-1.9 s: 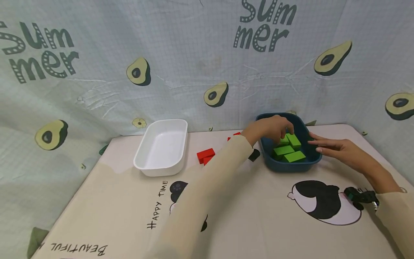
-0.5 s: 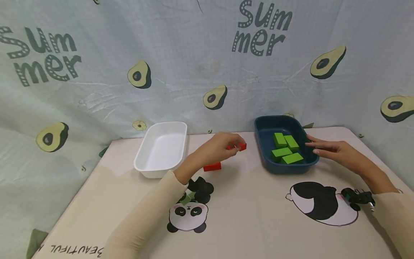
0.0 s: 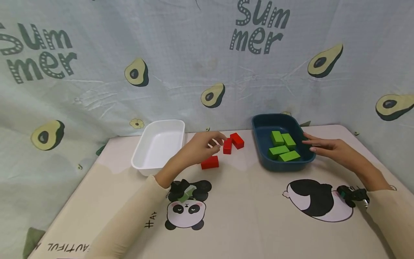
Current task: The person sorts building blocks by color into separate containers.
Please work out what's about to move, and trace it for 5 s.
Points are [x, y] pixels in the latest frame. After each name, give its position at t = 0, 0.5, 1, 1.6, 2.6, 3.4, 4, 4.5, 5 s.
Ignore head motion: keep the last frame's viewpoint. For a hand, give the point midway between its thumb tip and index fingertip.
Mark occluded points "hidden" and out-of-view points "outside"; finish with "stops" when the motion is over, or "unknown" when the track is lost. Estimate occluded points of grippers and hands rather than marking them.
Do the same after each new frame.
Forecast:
red rectangular block: [228, 146] [228, 146] [228, 146] [228, 146] [228, 146] [228, 146] [224, 149] [220, 150] [220, 150]
left hand: [220, 144] [200, 144] [171, 145] [138, 150] stops
right hand: [303, 146] [304, 144] [291, 140] [262, 151] [234, 150] [224, 146] [222, 150] [217, 151] [216, 151]

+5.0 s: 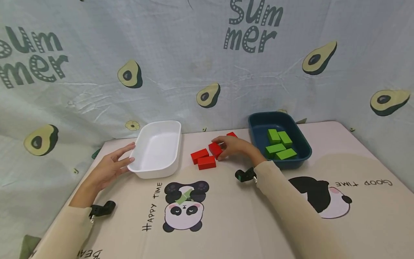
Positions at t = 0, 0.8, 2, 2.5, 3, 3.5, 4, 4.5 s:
red rectangular block: [215, 150] [214, 151] [213, 148] [207, 145] [205, 145] [199, 145] [195, 146] [190, 145]
right hand: [212, 151] [213, 150] [212, 147] [206, 146] [203, 144] [198, 145] [194, 145] [189, 144]

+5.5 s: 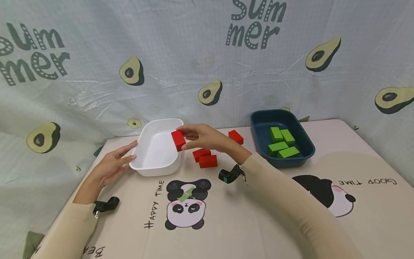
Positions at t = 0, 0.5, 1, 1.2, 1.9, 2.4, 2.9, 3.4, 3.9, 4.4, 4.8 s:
red rectangular block: [179, 140] [171, 138] [165, 136] [161, 136] [159, 138] [159, 142] [159, 143] [159, 152] [154, 158] [158, 160] [158, 160]
right hand: [177, 139] [169, 137] [163, 135] [159, 135] [158, 137] [158, 142] [157, 143] [157, 151] [152, 158] [155, 157] [162, 148]

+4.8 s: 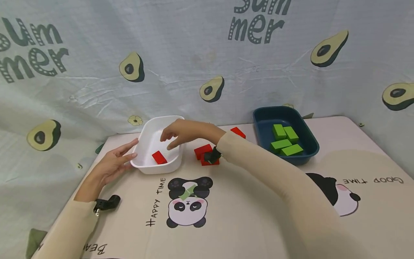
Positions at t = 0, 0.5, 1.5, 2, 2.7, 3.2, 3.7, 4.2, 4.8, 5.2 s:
red rectangular block: [238, 133] [238, 133] [238, 133] [237, 136] [231, 138] [227, 142] [225, 144] [224, 147] [223, 151] [220, 153]
right hand: [163, 146] [196, 141] [231, 132] [233, 134] [226, 138] [223, 143] [223, 144] [223, 148] [222, 151] [220, 153]

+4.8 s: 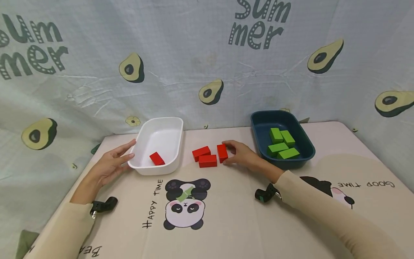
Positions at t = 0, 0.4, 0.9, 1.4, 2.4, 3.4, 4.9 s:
red rectangular block: [223, 153] [221, 155] [220, 155] [221, 154] [219, 147] [212, 146] [200, 144]
right hand: [220, 153] [218, 155] [219, 155] [220, 154] [218, 147] [211, 145] [199, 143]

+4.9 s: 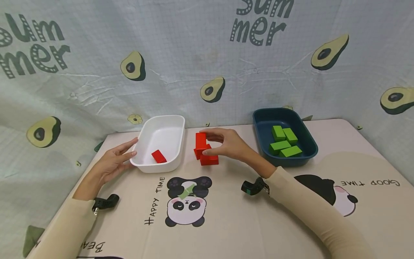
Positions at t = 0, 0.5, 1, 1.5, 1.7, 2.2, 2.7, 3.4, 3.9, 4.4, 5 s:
red rectangular block: [201, 142] [193, 142] [186, 142] [176, 138] [171, 136] [162, 134] stops
right hand: [200, 142] [192, 141] [184, 140] [174, 136] [170, 135] [160, 133] stops

